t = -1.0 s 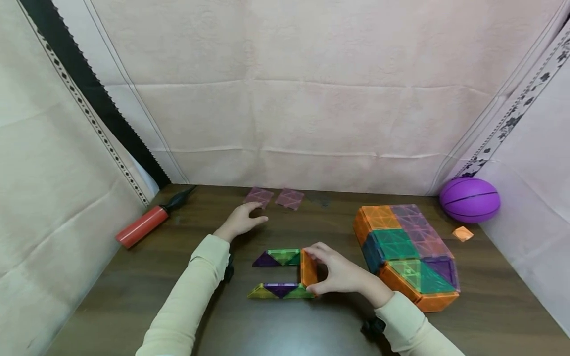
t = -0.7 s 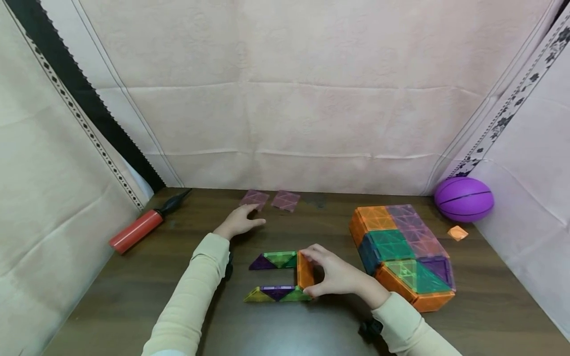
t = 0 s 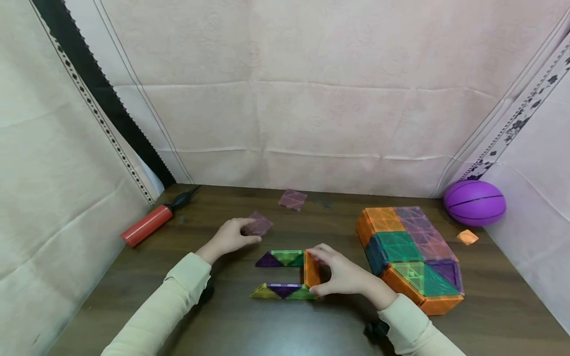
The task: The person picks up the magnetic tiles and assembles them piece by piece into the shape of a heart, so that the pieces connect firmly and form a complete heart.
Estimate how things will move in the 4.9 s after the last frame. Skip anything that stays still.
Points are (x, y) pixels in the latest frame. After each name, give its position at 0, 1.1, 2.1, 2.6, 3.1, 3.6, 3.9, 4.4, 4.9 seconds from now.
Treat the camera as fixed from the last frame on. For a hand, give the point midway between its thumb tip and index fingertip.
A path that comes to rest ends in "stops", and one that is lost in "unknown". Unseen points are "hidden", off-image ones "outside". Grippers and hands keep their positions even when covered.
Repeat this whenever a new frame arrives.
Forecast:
small trapezoid magnetic tile assembly: (289, 275) (289, 275) (289, 276) (292, 277) (299, 277) (306, 279) stops
pink square magnetic tile: (257, 224) (255, 230) (289, 267) (292, 268) (306, 270) stops
left hand: (257, 228) (249, 235) (284, 268) (289, 269) (293, 218) (293, 213) (292, 214) (293, 213) (288, 218)
right hand: (304, 269) (305, 271) (305, 271) (307, 272) (314, 272) (322, 273) stops

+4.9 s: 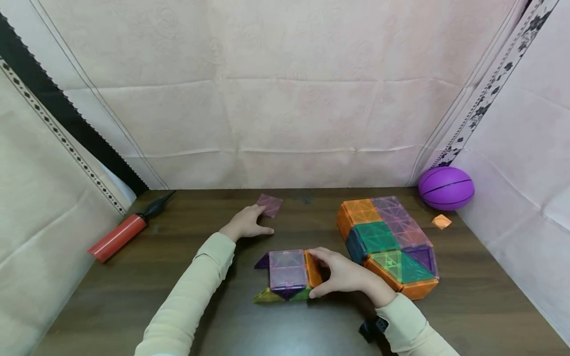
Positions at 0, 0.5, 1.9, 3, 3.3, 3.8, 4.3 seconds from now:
small trapezoid magnetic tile assembly: (289, 277) (289, 277) (288, 278) (287, 278) (287, 277) (286, 271) (283, 265)
pink square magnetic tile: (269, 206) (257, 228) (246, 244) (258, 274) (259, 274) (257, 270) (254, 266)
left hand: (268, 218) (253, 237) (247, 243) (264, 274) (265, 272) (265, 269) (262, 264)

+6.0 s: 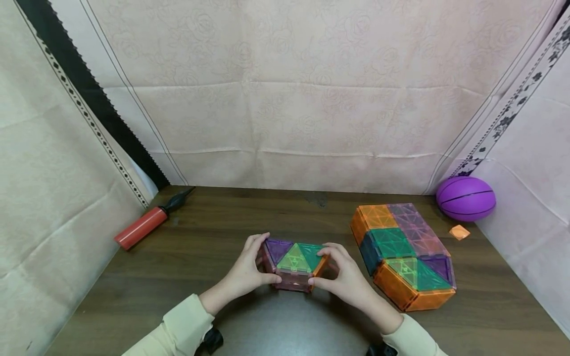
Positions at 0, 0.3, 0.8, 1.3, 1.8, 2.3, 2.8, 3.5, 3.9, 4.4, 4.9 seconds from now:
small trapezoid magnetic tile assembly: (295, 264) (295, 263) (295, 263) (305, 258) (319, 253) (329, 251) (332, 252) (329, 251) (312, 245) (301, 241) (300, 239)
pink square magnetic tile: (293, 281) (293, 280) (293, 280) (296, 274) (305, 265) (313, 261) (316, 260) (312, 259) hidden hidden hidden
large multicolored magnetic tile assembly: (403, 252) (403, 252) (403, 252) (403, 252) (402, 253) (401, 254) (384, 259) (381, 260) (363, 266) (349, 267) (350, 266)
left hand: (274, 254) (272, 254) (271, 253) (282, 244) (299, 235) (311, 229) (312, 234) (309, 233) (297, 222) (285, 218) (295, 261)
right hand: (311, 268) (314, 264) (377, 235) (427, 230) (424, 232) (421, 233) (399, 233) (395, 235) (383, 247) (382, 247) (374, 216)

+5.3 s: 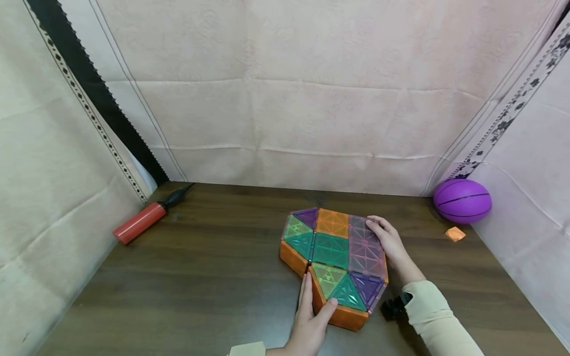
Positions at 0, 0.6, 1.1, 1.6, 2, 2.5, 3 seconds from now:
small trapezoid magnetic tile assembly: (298, 236) (298, 223) (307, 215) (315, 219) (315, 219) (313, 219) (321, 218)
large multicolored magnetic tile assembly: (347, 266) (334, 265) (315, 266) (305, 266) stops
left hand: (317, 280) (297, 261) (277, 243) (261, 227) (246, 239) (250, 259) (254, 240)
right hand: (366, 218) (372, 231) (369, 259) (357, 278) (355, 226) (334, 208) (340, 217)

